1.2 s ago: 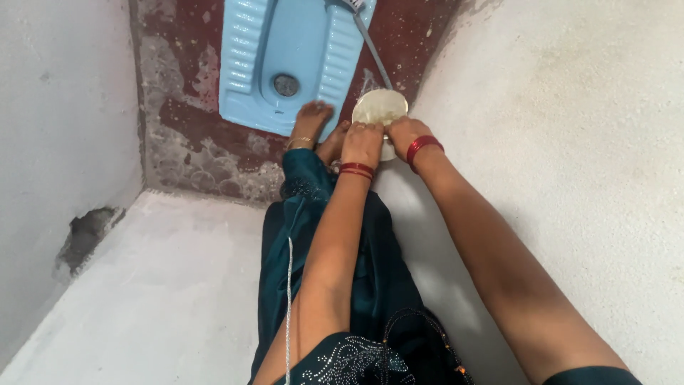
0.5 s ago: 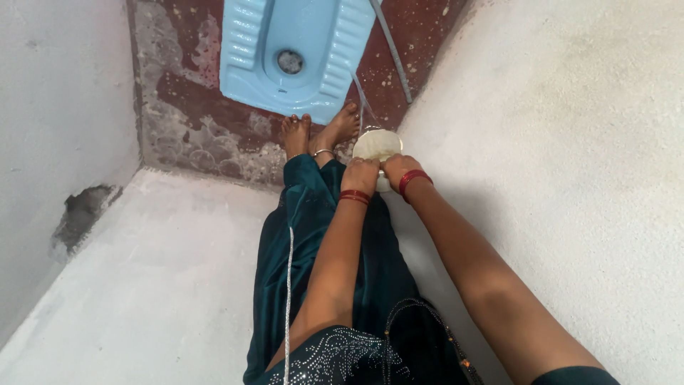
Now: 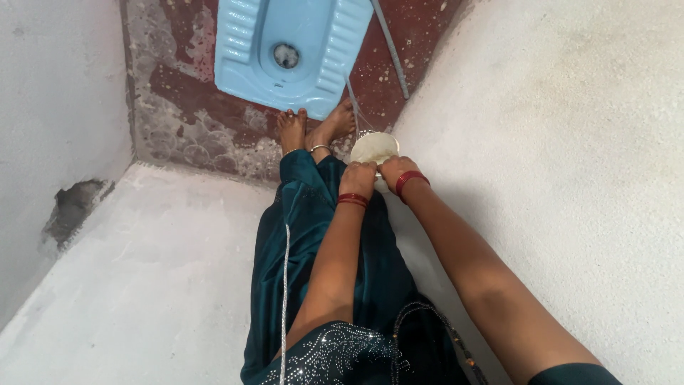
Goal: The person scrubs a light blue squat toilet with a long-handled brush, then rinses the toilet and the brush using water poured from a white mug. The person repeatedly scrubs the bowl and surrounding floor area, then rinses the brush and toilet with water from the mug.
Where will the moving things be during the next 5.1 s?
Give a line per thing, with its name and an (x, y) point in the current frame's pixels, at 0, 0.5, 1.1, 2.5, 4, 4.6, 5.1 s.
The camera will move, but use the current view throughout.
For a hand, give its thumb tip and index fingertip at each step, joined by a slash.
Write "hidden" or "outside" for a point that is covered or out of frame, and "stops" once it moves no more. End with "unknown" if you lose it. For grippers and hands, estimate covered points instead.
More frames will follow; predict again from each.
white plastic mug: (375, 153) (373, 155) (370, 158) (332, 158) (315, 155) (301, 149) (290, 139)
left hand: (376, 176)/(372, 170) (373, 176)/(371, 173) (376, 179)/(372, 174) (333, 176)/(328, 171) (311, 163)/(306, 161) (296, 154)/(289, 155) (283, 139)/(276, 139)
right hand: (390, 175)/(384, 172) (391, 174)/(385, 173) (390, 173)/(386, 172) (342, 172)/(338, 164) (322, 155)/(318, 156) (304, 155)/(297, 149) (292, 142)/(280, 132)

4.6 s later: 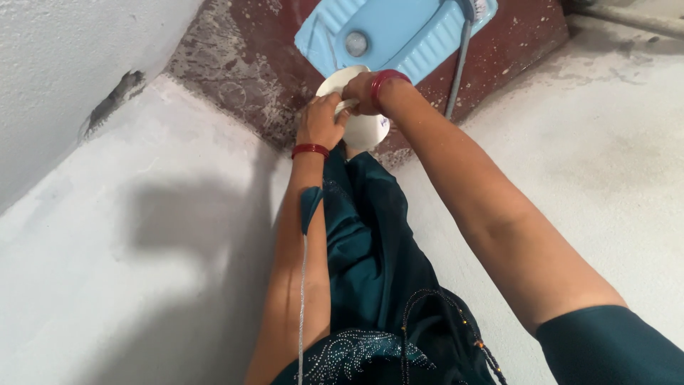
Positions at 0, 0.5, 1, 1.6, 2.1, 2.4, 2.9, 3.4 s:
white plastic mug: (354, 107) (352, 91) (359, 85) (355, 88) (360, 84) (375, 93) (426, 79) (474, 40)
left hand: (347, 109)/(339, 106) (346, 86)/(338, 82) (357, 61)/(347, 58) (357, 52)/(346, 52) (367, 61)/(357, 56) (386, 88)/(377, 77) (422, 98)/(420, 85) (442, 62)/(454, 59)
right hand: (354, 115)/(346, 105) (354, 94)/(344, 77) (364, 76)/(359, 63) (365, 68)/(357, 52) (367, 74)/(366, 56) (383, 95)/(384, 80) (420, 103)/(422, 95) (465, 81)/(460, 75)

